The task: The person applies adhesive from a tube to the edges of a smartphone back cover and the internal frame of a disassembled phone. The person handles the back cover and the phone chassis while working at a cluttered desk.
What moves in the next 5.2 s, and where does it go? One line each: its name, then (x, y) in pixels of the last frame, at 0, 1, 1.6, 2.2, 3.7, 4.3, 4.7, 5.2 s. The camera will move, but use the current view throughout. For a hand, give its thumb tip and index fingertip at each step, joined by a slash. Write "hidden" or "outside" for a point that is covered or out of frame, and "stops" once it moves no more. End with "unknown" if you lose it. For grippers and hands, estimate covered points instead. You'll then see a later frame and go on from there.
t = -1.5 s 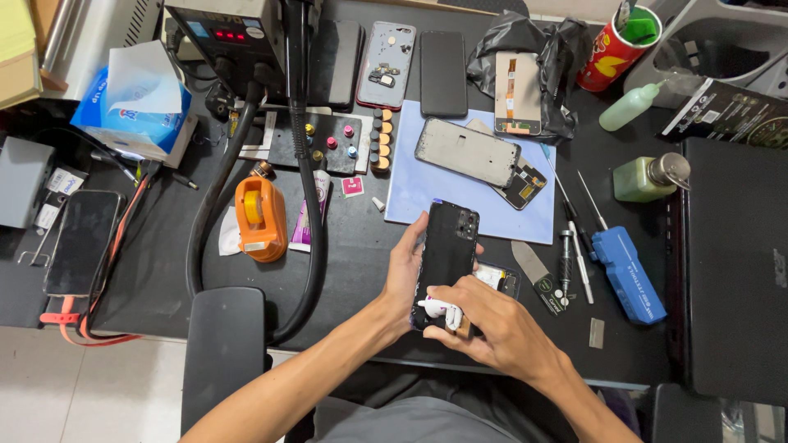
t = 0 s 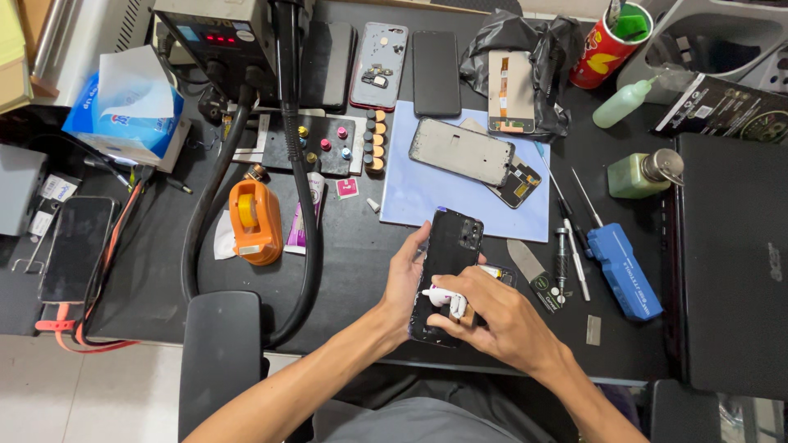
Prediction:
white and purple adhesive tube: (448, 300) (452, 293) (456, 287) (461, 283) (471, 269) (479, 263) (482, 260) (485, 258)
black phone back cover: (447, 277) (448, 287) (449, 291) (451, 294) (453, 300) (457, 303) stops
left hand: (426, 225)/(475, 254) (426, 234)/(468, 259) (429, 237)/(471, 263) (429, 240)/(474, 264) (435, 246)/(477, 270) (438, 249)/(480, 273) (439, 251)/(481, 271) (441, 253)/(484, 280)
right hand: (434, 327)/(437, 280) (438, 317)/(443, 272) (442, 312)/(448, 267) (446, 307)/(453, 261) (456, 295)/(465, 249) (461, 287)/(471, 243) (464, 285)/(474, 241) (466, 283)/(478, 237)

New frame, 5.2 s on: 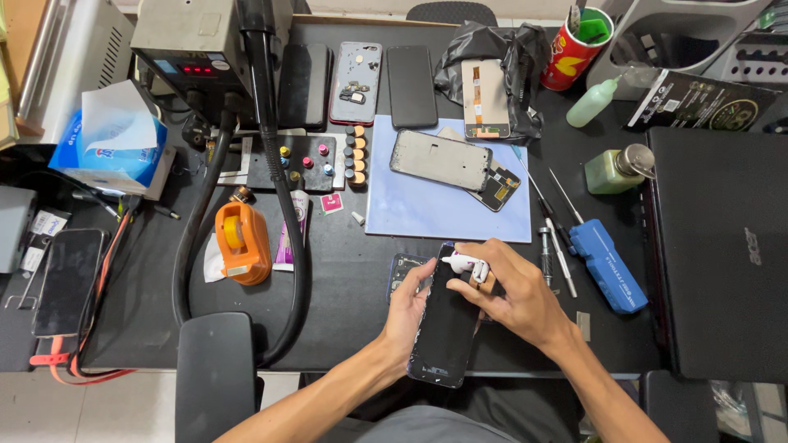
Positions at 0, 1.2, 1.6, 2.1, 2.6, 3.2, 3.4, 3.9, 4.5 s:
white and purple adhesive tube: (469, 266) (482, 256) (484, 253) (543, 229) (529, 243) (505, 263) (505, 262) (512, 258) (655, 187)
left hand: (428, 262)/(472, 286) (434, 265)/(480, 289) (435, 265)/(480, 288) (439, 263)/(493, 285) (444, 268)/(494, 293) (445, 270)/(493, 290) (446, 269)/(493, 289) (443, 270)/(489, 290) (443, 265)/(498, 272)
right hand: (452, 291)/(461, 245) (465, 278)/(475, 236) (468, 275)/(478, 234) (542, 252)/(535, 216) (535, 258)/(520, 227) (488, 288)/(495, 244) (487, 287)/(494, 243) (494, 281)/(504, 240) (729, 180)/(643, 185)

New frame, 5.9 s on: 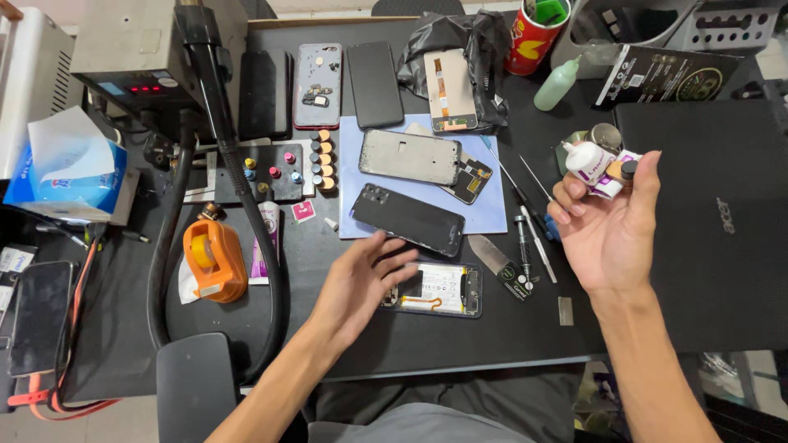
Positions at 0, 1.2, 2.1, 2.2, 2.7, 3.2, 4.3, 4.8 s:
white and purple adhesive tube: (598, 169) (511, 269) (448, 249) (444, 259) (443, 274) (441, 274) (446, 274) (449, 274)
blue phone chassis with exposed battery: (431, 288) (429, 293) (401, 319) (402, 328) (408, 342) stops
left hand: (373, 234)/(393, 238) (394, 332)/(395, 255) (372, 253)/(433, 278) (378, 257)/(441, 284) (393, 268)/(452, 298) stops
right hand: (662, 155)/(579, 155) (532, 269)/(502, 258) (444, 290)/(439, 231) (437, 300)/(432, 240) (435, 308)/(430, 257) (434, 307)/(429, 255) (436, 303)/(433, 256) (437, 300)/(435, 255)

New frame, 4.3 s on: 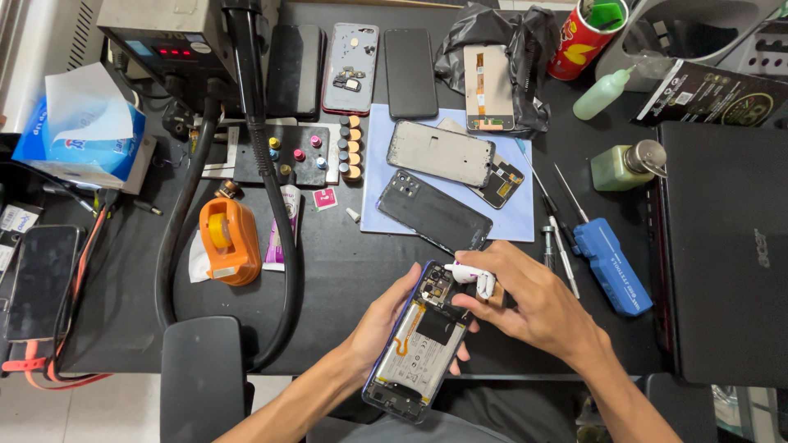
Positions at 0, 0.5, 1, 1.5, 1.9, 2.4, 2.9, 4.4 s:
white and purple adhesive tube: (473, 277) (475, 276) (476, 278) (479, 278) (484, 277) (487, 278) (490, 277) (498, 275)
blue phone chassis with exposed battery: (420, 341) (419, 340) (419, 340) (418, 338) (417, 337) (416, 333) (416, 331) (414, 321)
left hand: (412, 266)/(472, 302) (413, 265)/(472, 300) (411, 264)/(470, 301) (409, 261)/(470, 298) (409, 259)/(469, 296) (409, 256)/(468, 291) (407, 254)/(469, 291) (400, 248)/(461, 280)
right hand: (459, 305)/(461, 257) (460, 302)/(463, 256) (461, 303)/(464, 257) (464, 304)/(467, 257) (468, 304)/(471, 257) (473, 303)/(476, 257) (476, 302)/(478, 257) (483, 301)/(489, 256)

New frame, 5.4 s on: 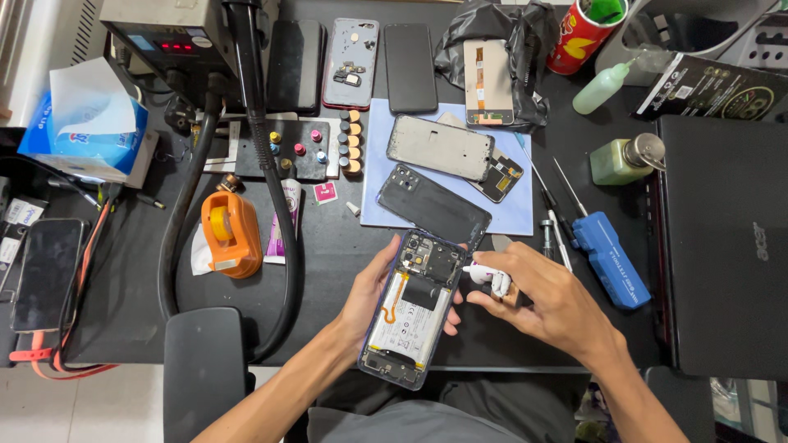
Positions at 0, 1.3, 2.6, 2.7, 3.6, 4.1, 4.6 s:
white and purple adhesive tube: (490, 277) (475, 293) (559, 237) (546, 235) (503, 233) (453, 278) (462, 265)
blue phone chassis with exposed battery: (412, 310) (410, 308) (416, 314) (415, 313) (406, 296) (417, 315) (426, 327)
left hand: (395, 236)/(460, 257) (387, 232)/(459, 253) (433, 282)/(448, 281) (435, 281)/(446, 280) (406, 255)/(439, 266) (398, 250)/(448, 269) (413, 261)/(465, 287)
right hand: (476, 302)/(479, 257) (462, 320)/(463, 276) (559, 215)/(547, 200) (554, 213)/(536, 208) (519, 267)/(491, 213) (448, 315)/(450, 257) (448, 299)/(459, 245)

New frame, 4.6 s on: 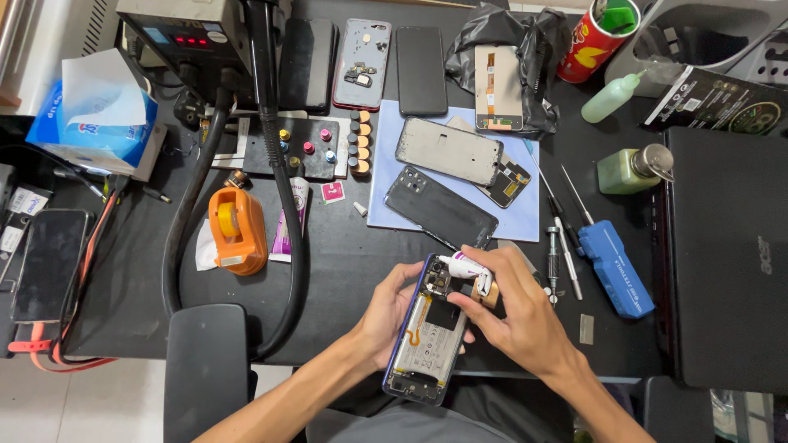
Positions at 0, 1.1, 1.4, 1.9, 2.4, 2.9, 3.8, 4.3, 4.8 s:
white and purple adhesive tube: (469, 269) (459, 280) (455, 285) (451, 290) (449, 293) (451, 294) (454, 294) (457, 292) (475, 292)
blue phone chassis with exposed battery: (430, 330) (427, 330) (425, 329) (425, 328) (424, 327) (423, 325) (422, 321) stops
left hand: (419, 263)/(470, 291) (420, 263)/(469, 298) (420, 264)/(468, 294) (419, 264)/(464, 289) (415, 261)/(462, 283) (413, 259)/(461, 283) (408, 254)/(456, 281) (405, 253)/(454, 277) (402, 251)/(455, 274)
right hand: (454, 302)/(467, 248) (446, 313)/(455, 261) (444, 315)/(453, 264) (442, 319)/(449, 268) (440, 323)/(445, 271) (442, 324)/(448, 275) (445, 322)/(450, 273) (448, 320)/(453, 272) (464, 319)/(469, 268)

